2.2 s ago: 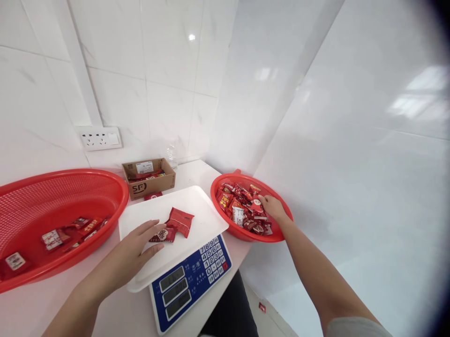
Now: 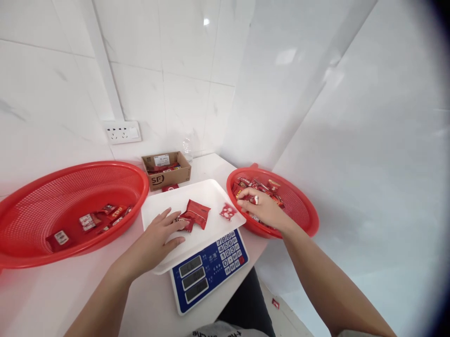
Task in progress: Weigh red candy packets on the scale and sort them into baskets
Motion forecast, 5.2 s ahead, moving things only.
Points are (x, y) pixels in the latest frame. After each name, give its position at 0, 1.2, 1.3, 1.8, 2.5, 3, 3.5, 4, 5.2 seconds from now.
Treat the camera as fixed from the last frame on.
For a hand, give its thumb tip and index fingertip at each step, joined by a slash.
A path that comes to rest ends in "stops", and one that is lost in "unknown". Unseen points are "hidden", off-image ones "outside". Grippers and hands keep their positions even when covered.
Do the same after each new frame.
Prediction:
dark red candy packet with white heart: (184, 224) (182, 224) (183, 223) (180, 225) (174, 226) (173, 225) (176, 229) hidden (177, 225)
red candy packet with white dots: (228, 213) (214, 224) (214, 224) (214, 224) (212, 223) (210, 221) (208, 220) (205, 226) hidden
left hand: (181, 236)/(189, 224) (186, 242)/(189, 217) (187, 244)/(190, 219) (184, 246)/(189, 221) (171, 228)/(182, 220) (172, 223)/(174, 224) (182, 232)/(187, 224) (185, 238)/(190, 225) (170, 220)/(175, 217)
right hand: (239, 201)/(239, 200) (214, 207)/(206, 193) (218, 207)/(208, 194) (218, 210)/(213, 196) (211, 229)/(207, 210) (195, 243)/(188, 230) (206, 224)/(203, 209) (205, 228)/(201, 211) (195, 243)/(189, 224)

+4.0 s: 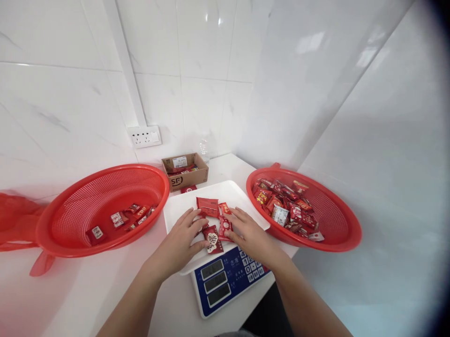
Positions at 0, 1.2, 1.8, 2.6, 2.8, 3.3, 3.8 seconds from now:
left hand: (207, 240)/(210, 227) (191, 222)/(195, 218) (198, 228)/(204, 226) (199, 229)/(206, 224) (199, 229)/(206, 224) (209, 235)/(207, 218) (235, 242)/(230, 212)
right hand: (226, 231)/(221, 213) (216, 246)/(209, 226) (213, 217)/(206, 202) (213, 214)/(205, 209) (214, 215)/(207, 208) (259, 241)/(250, 233) (274, 243)/(267, 240)

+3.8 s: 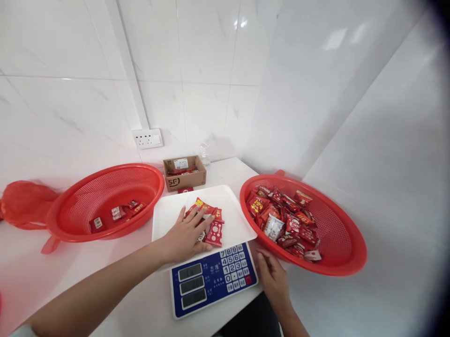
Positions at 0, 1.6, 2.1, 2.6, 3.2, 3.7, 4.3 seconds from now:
dark red candy packet with white heart: (195, 239) (195, 239) (195, 239) (195, 239) (195, 239) (196, 228) (194, 229)
right hand: (259, 254)/(255, 250) (256, 256)/(252, 257) (256, 255)/(252, 256) (255, 255)/(252, 256) (254, 254)/(251, 257) (252, 249)/(249, 250) (254, 252)/(250, 254)

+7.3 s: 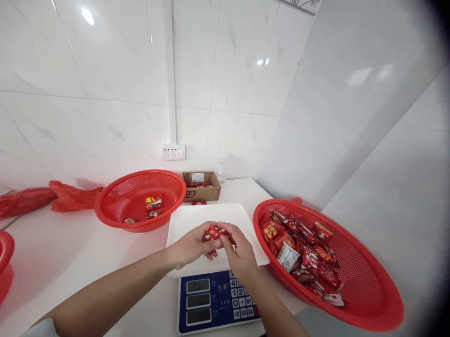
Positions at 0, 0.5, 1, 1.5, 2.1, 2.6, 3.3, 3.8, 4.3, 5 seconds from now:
red candy packet with white dots: (214, 234) (158, 198) hidden hidden hidden hidden hidden hidden hidden hidden
dark red candy packet with white heart: hidden hidden hidden hidden hidden hidden hidden hidden (207, 226) (197, 242)
dark red candy packet with white heart: hidden hidden hidden hidden hidden hidden (300, 247) (287, 210) (225, 214) (230, 217)
left hand: (225, 240)/(225, 231) (161, 199)/(158, 189) (170, 205)/(164, 190) (194, 228)/(196, 214) (198, 239)/(202, 227) (197, 239)/(202, 227) (198, 240)/(203, 228) (198, 240)/(203, 228) (198, 245)/(206, 231) (198, 249)/(201, 240)
right hand: (224, 236)/(218, 223) (237, 248)/(235, 226) (279, 253)/(265, 240) (285, 250)/(276, 239) (280, 264)/(275, 252) (292, 277)/(276, 250) (293, 252)/(289, 241) (275, 210)/(276, 206) (219, 217)/(220, 208) (228, 221)/(225, 208)

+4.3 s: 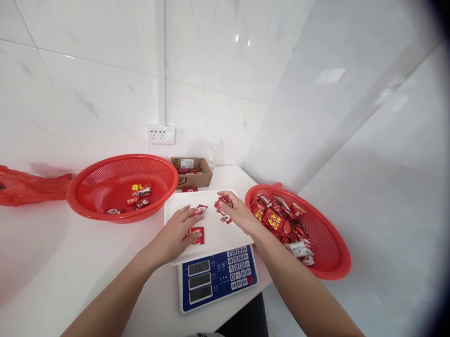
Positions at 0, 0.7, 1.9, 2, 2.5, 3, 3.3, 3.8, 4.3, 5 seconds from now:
dark red candy packet with white heart: (200, 210) (200, 210) hidden hidden hidden (206, 217) (208, 214) stops
dark red candy packet with white heart: (225, 213) (215, 231) (215, 231) (215, 231) (215, 231) (215, 231) (215, 231) (220, 234) (222, 240) (205, 220)
dark red candy packet with white heart: (224, 200) (229, 203) (197, 210) (202, 213) (224, 213) (225, 216) stops
left hand: (198, 232)/(205, 218) (198, 235)/(200, 227) (193, 234)/(196, 233) (191, 232)/(194, 234) (197, 233)/(204, 231) (197, 236)/(205, 232) (198, 235)/(205, 231) (198, 236)/(206, 229) (201, 239)/(209, 228) (203, 228)/(207, 222)
right hand: (218, 203)/(217, 195) (226, 207)/(222, 194) (199, 216)/(189, 212) (205, 216)/(195, 212) (225, 216)/(218, 208) (216, 220)/(206, 216) (216, 227)/(206, 216) (220, 250)/(214, 233) (220, 258)/(214, 239) (230, 224)/(222, 214)

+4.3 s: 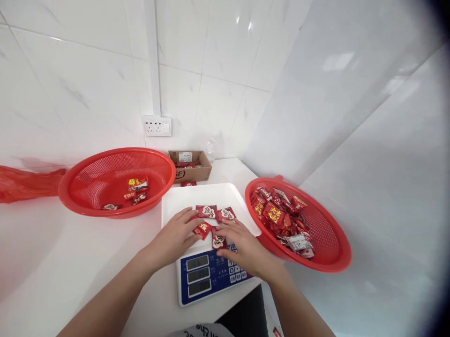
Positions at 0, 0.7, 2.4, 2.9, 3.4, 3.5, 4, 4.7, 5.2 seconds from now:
dark red candy packet with white heart: (219, 239) (198, 220) (190, 205) (191, 209) (189, 210) (189, 208) (185, 208) (174, 201) (173, 199)
dark red candy packet with white heart: (226, 214) (224, 214) (202, 218) stops
small orange-red candy packet: hidden hidden hidden hidden hidden hidden hidden (253, 203) (217, 229)
left hand: (199, 234)/(208, 223) (201, 224)/(205, 217) (196, 216)/(197, 210) (197, 220)/(198, 210) (198, 219)/(199, 212) (198, 218)/(199, 212) (196, 217)/(198, 209) (188, 208)/(186, 201) (188, 208)/(186, 200)
right hand: (218, 253)/(212, 234) (229, 219)/(221, 208) (255, 226)/(249, 210) (258, 219)/(261, 225) (255, 226)/(247, 221) (257, 228)/(248, 223) (258, 228)/(248, 228) (254, 200)/(252, 203) (225, 203)/(218, 196)

